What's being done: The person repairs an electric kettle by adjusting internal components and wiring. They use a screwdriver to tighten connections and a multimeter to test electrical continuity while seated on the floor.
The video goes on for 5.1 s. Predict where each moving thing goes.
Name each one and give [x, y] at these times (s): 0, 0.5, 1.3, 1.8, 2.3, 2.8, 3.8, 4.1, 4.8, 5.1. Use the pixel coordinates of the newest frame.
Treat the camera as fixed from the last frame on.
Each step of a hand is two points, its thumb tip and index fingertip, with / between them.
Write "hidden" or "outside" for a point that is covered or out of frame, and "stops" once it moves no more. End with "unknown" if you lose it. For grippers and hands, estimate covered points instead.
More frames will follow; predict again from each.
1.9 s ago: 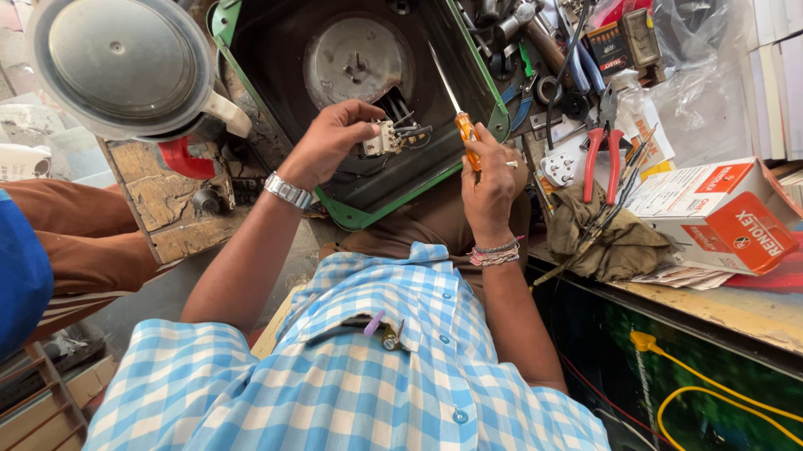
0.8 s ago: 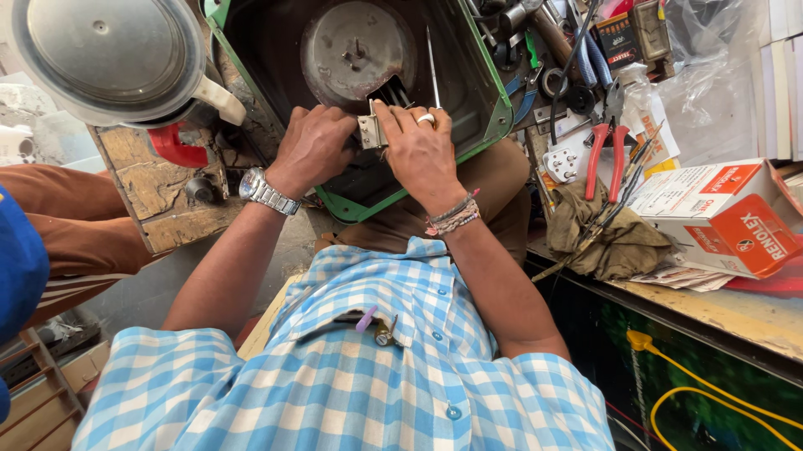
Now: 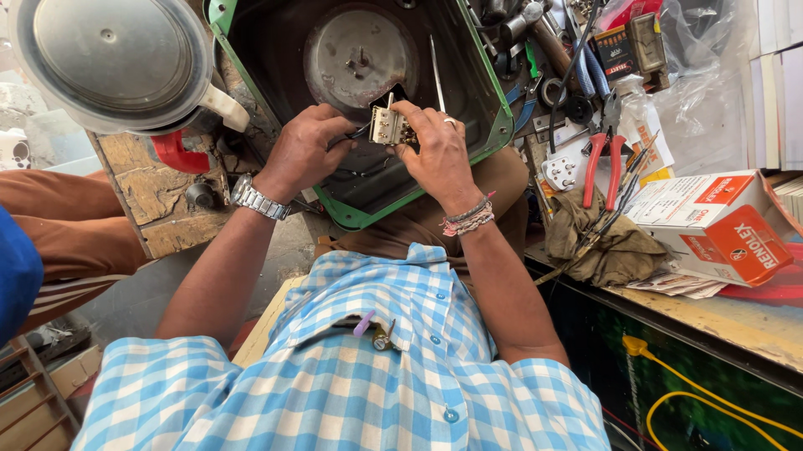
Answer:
thin black wire: [350, 134] [349, 115] [354, 140] [358, 138] [359, 138] [352, 136] [336, 132] stops
thin black wire: hidden hidden hidden hidden hidden hidden hidden [382, 161] [352, 152] [359, 153]
left hand: [353, 146]/[356, 129] [347, 124]/[340, 120] [353, 147]/[360, 135] [347, 147]/[358, 133] [351, 148]/[360, 136] [350, 153]/[362, 140] [368, 174]/[355, 164] [373, 180]/[372, 179] [363, 163]/[350, 145] [359, 161]/[357, 142]
right hand: [393, 150]/[396, 105] [395, 151]/[396, 107] [395, 153]/[384, 109] [393, 157]/[382, 116] [393, 156]/[381, 113] stops

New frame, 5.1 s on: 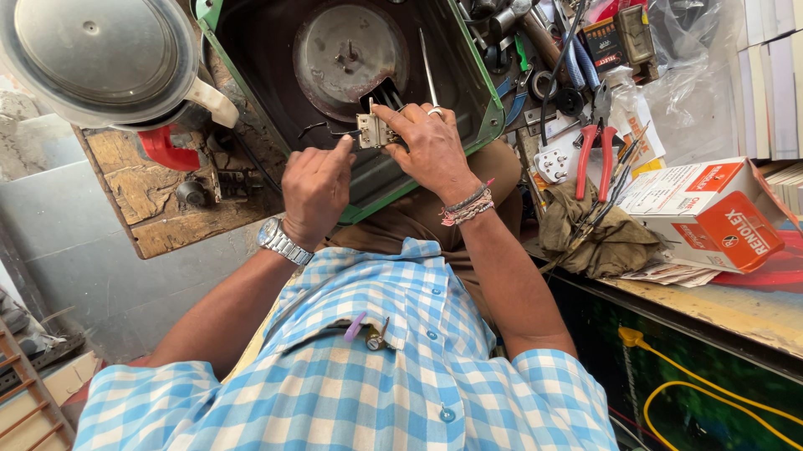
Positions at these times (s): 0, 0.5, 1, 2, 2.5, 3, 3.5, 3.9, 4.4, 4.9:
orange-handled screwdriver: [433, 94] [433, 94] [433, 94] [433, 94] [433, 94] [433, 94] [439, 106] [463, 88] [458, 83] [482, 135]
left hand: [352, 157]/[349, 138] [359, 162]/[356, 149] [360, 158]/[359, 164] [360, 166]/[353, 153] [359, 157]/[360, 149] [365, 177]/[352, 94] [366, 172]/[368, 118] [374, 169]/[368, 122] stops
right hand: [385, 152]/[374, 105] [386, 152]/[375, 105] [388, 152]/[377, 105] [384, 152]/[375, 105] [384, 153]/[372, 105] [385, 153]/[372, 112] [435, 154]/[435, 122] [484, 113]/[490, 90] [471, 92]/[452, 53] [494, 148]/[557, 113]

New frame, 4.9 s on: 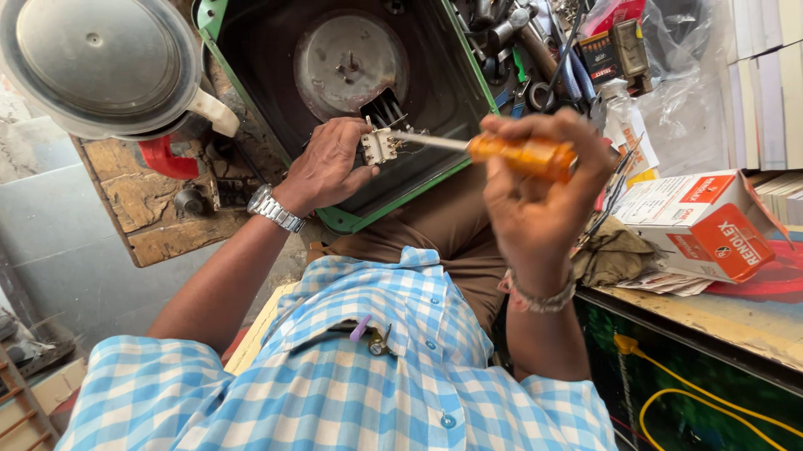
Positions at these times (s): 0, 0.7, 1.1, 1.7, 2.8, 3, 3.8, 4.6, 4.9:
orange-handled screwdriver: [483, 149] [441, 162] [429, 160] [410, 140] [414, 141] [415, 138] [413, 145] [425, 147] [425, 147]
right hand: [494, 161]/[557, 128] [447, 178]/[472, 165] [438, 171]/[456, 162] [404, 157]/[425, 102] [410, 162]/[432, 102] [405, 150]/[422, 97] [441, 164]/[441, 172] [453, 169]/[468, 172] [450, 161]/[461, 161]

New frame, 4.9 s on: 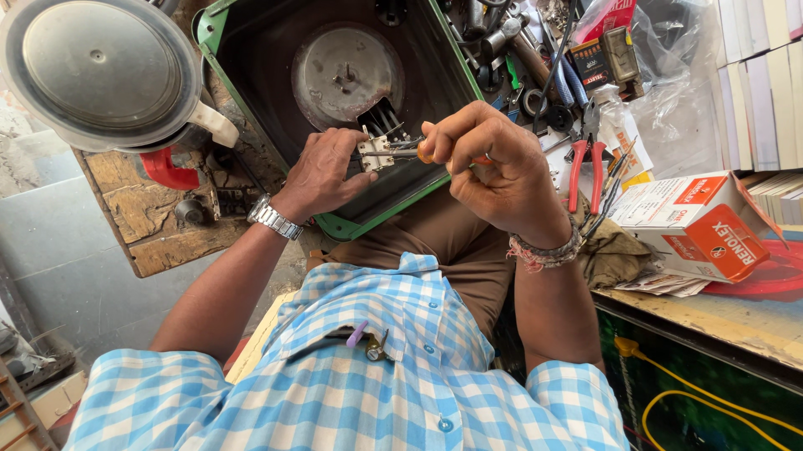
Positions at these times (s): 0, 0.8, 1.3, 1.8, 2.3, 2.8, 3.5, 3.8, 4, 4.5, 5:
orange-handled screwdriver: [422, 154] [404, 166] [397, 144] [400, 147] [404, 146] [406, 144] [427, 161] [423, 162] [412, 167] [403, 152] [406, 150]
right hand: [447, 167]/[458, 167] [432, 191]/[427, 188] [396, 150]/[386, 117] [394, 160]/[406, 111] [403, 154]/[410, 103] [397, 152]/[430, 98] [439, 171]/[458, 145] [433, 171]/[448, 150] [434, 172]/[431, 161] [390, 161]/[405, 100] [404, 163]/[406, 120]

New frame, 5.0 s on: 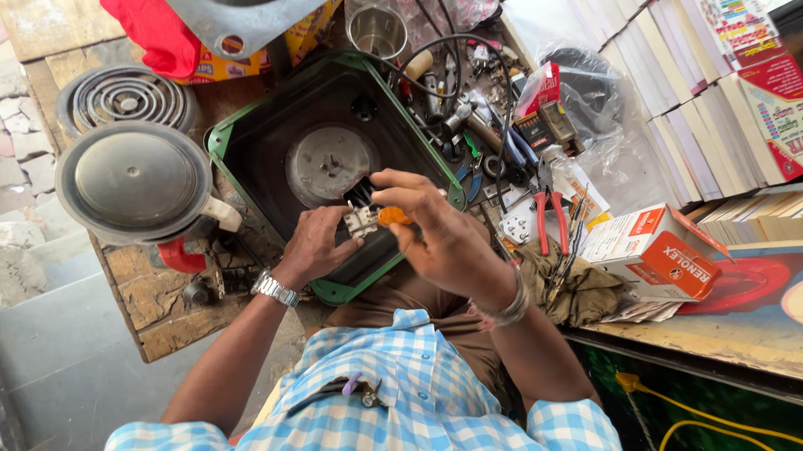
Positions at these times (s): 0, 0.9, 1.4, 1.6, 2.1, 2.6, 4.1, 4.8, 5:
orange-handled screwdriver: [385, 217] [386, 219] [390, 211] [387, 220] [382, 220] [382, 224] [387, 226] [410, 209] [406, 209]
right hand: [385, 228]/[381, 193] [375, 233]/[380, 192] [386, 220]/[384, 176] [386, 231]/[393, 193] [381, 229]/[379, 193] [376, 232]/[381, 191] [387, 233]/[397, 201] [413, 213]/[442, 172] [410, 211]/[440, 168]

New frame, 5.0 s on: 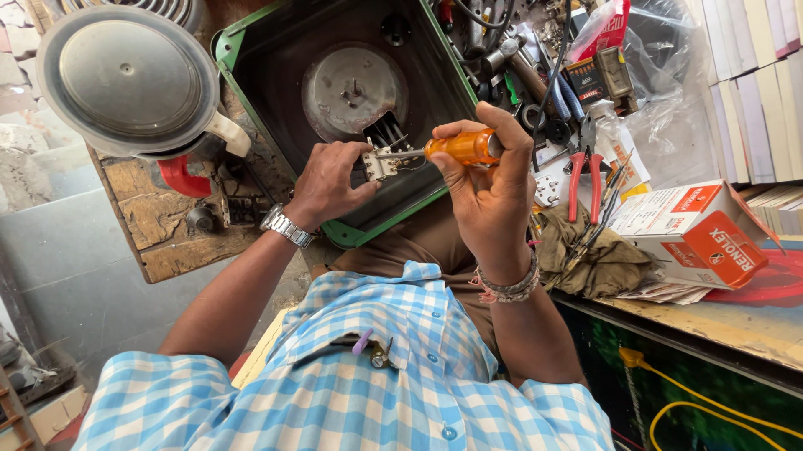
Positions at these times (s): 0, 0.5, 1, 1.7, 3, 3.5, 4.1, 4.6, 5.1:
orange-handled screwdriver: [434, 152] [423, 155] [424, 160] [419, 158] [420, 154] [415, 158] [415, 159] [406, 155] [411, 151]
right hand: [437, 154]/[480, 107] [423, 161]/[460, 114] [434, 167]/[458, 126] [427, 167]/[439, 138] [427, 162]/[440, 131] [428, 163]/[434, 149] [429, 163]/[436, 149] [409, 164]/[407, 139] [407, 158]/[429, 109]

